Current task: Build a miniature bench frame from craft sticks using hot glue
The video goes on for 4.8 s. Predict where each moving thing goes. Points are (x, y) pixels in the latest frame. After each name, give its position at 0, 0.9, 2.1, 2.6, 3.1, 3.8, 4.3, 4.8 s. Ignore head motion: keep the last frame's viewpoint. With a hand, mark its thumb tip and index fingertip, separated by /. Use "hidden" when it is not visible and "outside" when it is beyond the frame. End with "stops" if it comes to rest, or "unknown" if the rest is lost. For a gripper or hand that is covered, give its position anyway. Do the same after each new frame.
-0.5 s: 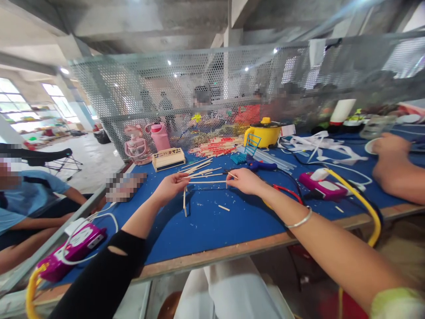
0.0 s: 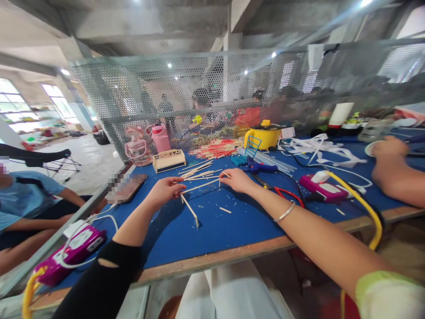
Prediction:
single wooden craft stick: hidden (229, 199) (231, 189) (235, 183) (231, 184) (230, 182) (221, 222) (216, 222)
left hand: (189, 185)/(185, 181) (184, 181)/(184, 180) (218, 183)/(221, 180) (176, 184)/(178, 179) (182, 193)/(182, 198) (158, 179)/(156, 172) (228, 221)/(226, 210) (217, 227)/(223, 223)
right hand: (222, 178)/(222, 179) (226, 202)/(233, 207) (223, 185)/(224, 188) (227, 179)/(227, 183) (223, 178)/(224, 180) (225, 173)/(227, 173) (220, 198)/(218, 197) (271, 198)/(270, 190)

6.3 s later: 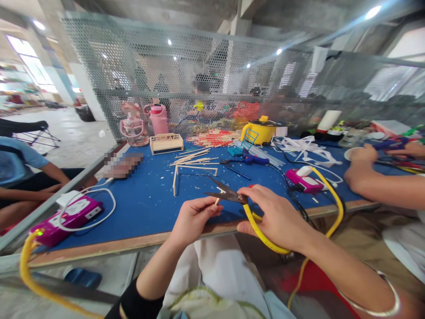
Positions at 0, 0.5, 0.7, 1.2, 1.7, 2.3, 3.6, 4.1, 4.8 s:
left hand: (218, 205)/(222, 203) (218, 206)/(222, 205) (219, 207)/(221, 203) (219, 208)/(220, 207) (217, 207)/(218, 206) (217, 208)/(218, 205) (216, 207)/(216, 203) (216, 205)/(215, 204) (215, 205)/(212, 206)
right hand: (239, 225)/(238, 194) (238, 229)/(234, 197) (236, 229)/(234, 197) (235, 233)/(234, 196) (234, 235)/(232, 196) (234, 238)/(231, 194) (234, 218)/(235, 201) (231, 231)/(234, 201) (228, 233)/(234, 197)

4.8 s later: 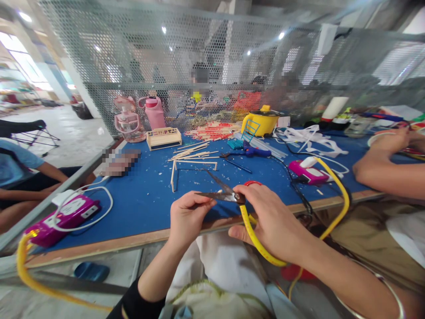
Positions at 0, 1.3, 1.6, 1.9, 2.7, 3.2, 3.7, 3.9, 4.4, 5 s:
single wooden craft stick: (214, 199) hidden hidden hidden (216, 189) (218, 175) (227, 167) (226, 175) (219, 171) (198, 179)
scissors with yellow and red handles: (247, 206) (245, 205) (245, 205) (245, 206) (275, 184) (250, 165) stops
blue hot glue gun: (254, 151) (254, 151) (254, 151) (254, 151) (254, 151) (250, 149) (267, 115) (268, 147) (250, 143) (236, 170)
left hand: (214, 201)/(211, 202) (215, 203)/(213, 204) (215, 203)/(214, 204) (215, 203)/(212, 205) (220, 197)/(217, 188) (219, 181)/(221, 178) (230, 171)/(229, 174) (229, 176)/(226, 180) (223, 175)/(220, 178) (202, 185)/(207, 181)
right hand: (228, 230)/(234, 192) (229, 232)/(233, 190) (228, 232)/(232, 189) (227, 232)/(232, 190) (276, 185)/(277, 180) (261, 152)/(256, 149) (260, 127)/(261, 129) (266, 153)/(266, 146) (252, 148)/(253, 144) (241, 177)/(238, 167)

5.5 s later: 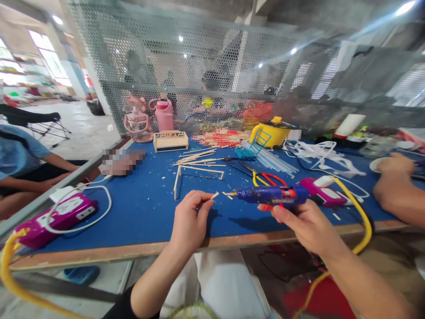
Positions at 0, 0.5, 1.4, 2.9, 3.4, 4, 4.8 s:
partly built craft stick frame: (200, 169) (200, 169) (195, 164) (188, 201) (191, 198) stops
single wooden craft stick: (213, 197) (214, 164) (219, 149) (199, 173) stops
blue hot glue gun: (271, 196) (263, 180) (272, 174) (236, 162) (229, 165) stops
left hand: (211, 199)/(215, 199) (215, 172)/(215, 176) (221, 159)/(223, 160) (208, 185)/(202, 189) stops
right hand: (269, 205)/(261, 204) (263, 188)/(262, 177) (266, 180)/(265, 169) (236, 168)/(236, 164) (231, 169)/(228, 168) stops

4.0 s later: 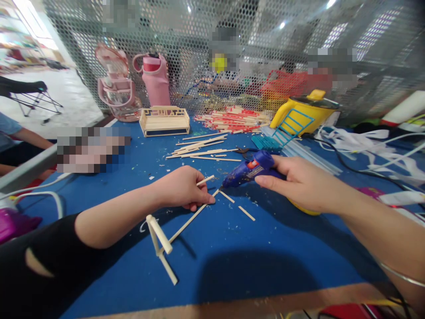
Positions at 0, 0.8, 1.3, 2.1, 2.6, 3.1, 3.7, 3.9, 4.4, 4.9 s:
single wooden craft stick: (205, 181) (205, 181) (205, 181) (204, 181) (204, 181) (201, 154) (246, 162) (238, 172) (234, 174) (228, 174)
blue hot glue gun: (250, 168) (251, 168) (253, 168) (254, 168) (284, 132) (281, 153) stops
left hand: (218, 202)/(202, 201) (217, 202)/(202, 201) (218, 201)/(202, 200) (217, 202)/(203, 200) (218, 202)/(205, 198) (204, 135)/(218, 143) (211, 186)/(197, 193) (214, 201)/(206, 203) stops
right hand: (255, 178)/(247, 171) (255, 178)/(246, 169) (255, 178)/(247, 168) (260, 177)/(253, 171) (299, 137)/(286, 127) (235, 165)/(218, 155) (241, 159)/(239, 163) (229, 175)/(228, 177) (226, 178)/(225, 181) (221, 180)/(219, 184)

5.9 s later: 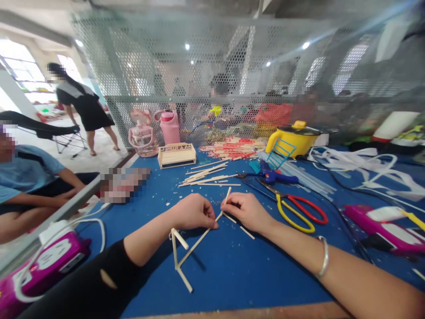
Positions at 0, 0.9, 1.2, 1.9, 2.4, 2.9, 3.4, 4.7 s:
partly built craft stick frame: (199, 241) (197, 243) (195, 244) (196, 244) (197, 243) (196, 243) (200, 241) (196, 226)
left hand: (219, 227)/(213, 223) (221, 225)/(215, 225) (220, 224)/(212, 226) (218, 225)/(212, 227) (219, 225)/(212, 227) (221, 224)/(212, 226) (172, 298)/(172, 283) (170, 247)/(170, 246)

